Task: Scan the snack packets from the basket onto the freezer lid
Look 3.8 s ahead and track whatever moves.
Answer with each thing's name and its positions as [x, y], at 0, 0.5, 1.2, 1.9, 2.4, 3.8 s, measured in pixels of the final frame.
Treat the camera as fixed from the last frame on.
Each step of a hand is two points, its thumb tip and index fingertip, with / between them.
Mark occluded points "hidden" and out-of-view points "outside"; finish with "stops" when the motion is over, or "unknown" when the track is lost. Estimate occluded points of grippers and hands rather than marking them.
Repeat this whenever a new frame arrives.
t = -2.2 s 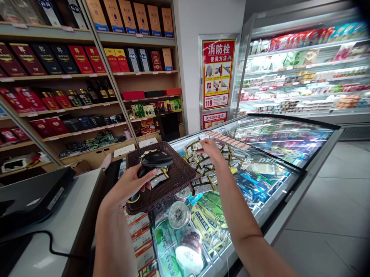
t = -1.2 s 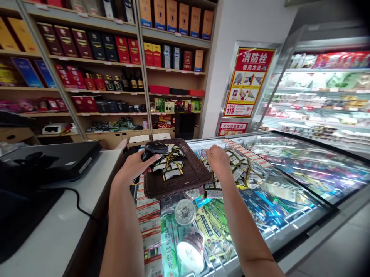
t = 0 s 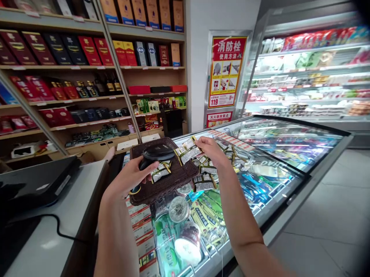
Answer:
black handheld barcode scanner: [155, 155] [159, 154] [159, 154] [153, 153] [156, 155] [165, 157]
gold and white snack packet: [188, 152] [190, 152] [208, 147] [209, 151] [203, 153] [196, 152]
left hand: [162, 165]/[156, 168] [165, 164]/[158, 168] [166, 166]/[158, 168] [160, 164]/[153, 167] [162, 168]/[156, 168] [170, 168]/[163, 172]
right hand: [194, 141]/[199, 146] [194, 142]/[200, 147] [213, 138]/[217, 143] [216, 148]/[214, 148] [209, 142]/[209, 142] [201, 140]/[203, 140]

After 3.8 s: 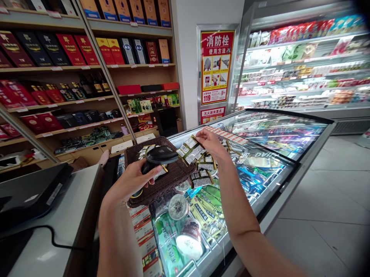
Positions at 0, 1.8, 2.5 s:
black handheld barcode scanner: [158, 157] [132, 157] [155, 159]
gold and white snack packet: [159, 172] hidden [179, 164]
left hand: [164, 168]/[158, 173] [140, 162]/[134, 167] [159, 170]/[154, 172]

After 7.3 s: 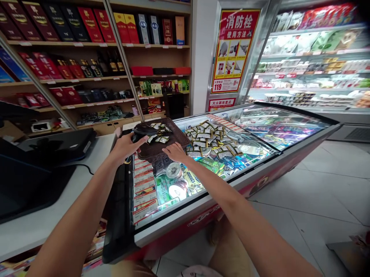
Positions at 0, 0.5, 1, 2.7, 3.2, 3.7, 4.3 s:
black handheld barcode scanner: [142, 132] [139, 135] [136, 141] [141, 135] [122, 139] [135, 140] [161, 136]
brown wicker basket: [162, 139] [161, 147] stops
gold and white snack packet: [162, 139] [162, 139] [160, 149] [202, 139] hidden hidden hidden
gold and white snack packet: hidden [150, 147] [150, 147] [150, 147] [155, 144] [161, 142] [183, 140]
left hand: [149, 137]/[142, 141] [144, 141]/[140, 143] [140, 147]/[138, 149] [146, 140]/[141, 144] [128, 145]/[125, 150] [140, 145]/[137, 149] [169, 141]/[162, 143]
right hand: [164, 149]/[165, 151] [165, 148]/[171, 152] [169, 143]/[170, 146] [207, 130]/[205, 139] unknown

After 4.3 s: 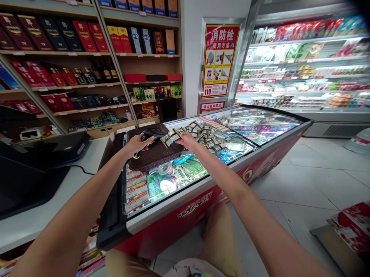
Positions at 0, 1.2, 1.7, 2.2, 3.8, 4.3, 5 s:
black handheld barcode scanner: [150, 135] [128, 137] [112, 142] [125, 140] [136, 135] [115, 143] [127, 137]
gold and white snack packet: [171, 138] [187, 139] hidden hidden hidden hidden hidden
gold and white snack packet: hidden hidden hidden [156, 134] [195, 141] hidden hidden
left hand: [157, 139]/[152, 141] [134, 141]/[130, 145] [117, 146]/[115, 152] [128, 143]/[126, 148] [142, 137]/[139, 142] [122, 145]/[120, 152] [131, 142]/[129, 148]
right hand: [177, 135]/[180, 134] [192, 134]/[192, 132] unknown

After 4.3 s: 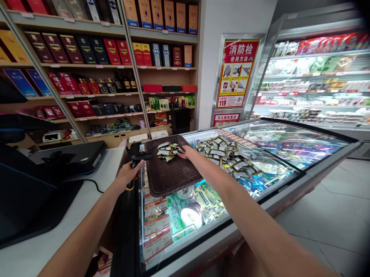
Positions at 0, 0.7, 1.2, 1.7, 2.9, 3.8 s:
black handheld barcode scanner: [139, 157] [154, 153] [193, 156] [198, 157] [142, 157] [196, 153]
gold and white snack packet: hidden [182, 152] [210, 157] [217, 157] hidden hidden
gold and white snack packet: hidden hidden hidden hidden [164, 154] [213, 155]
left hand: [146, 161]/[142, 167] [159, 159]/[154, 164] [201, 164]/[191, 165] [205, 165]/[194, 166] [148, 159]/[143, 167] [204, 161]/[193, 165]

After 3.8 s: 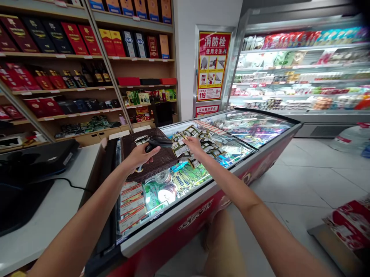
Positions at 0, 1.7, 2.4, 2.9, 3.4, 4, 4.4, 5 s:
black handheld barcode scanner: [157, 142] [113, 152] [138, 144] [167, 145] [162, 145] [128, 143] [117, 147] [125, 146]
gold and white snack packet: hidden hidden [173, 145] [195, 150] [198, 151] hidden hidden hidden
gold and white snack packet: hidden [138, 140] hidden hidden hidden hidden hidden [151, 140]
left hand: [163, 148]/[157, 152] [117, 154]/[115, 162] [143, 148]/[140, 153] [172, 152]/[167, 155] [167, 150]/[162, 155] [133, 146]/[131, 154] [121, 149]/[120, 156] [128, 150]/[127, 156]

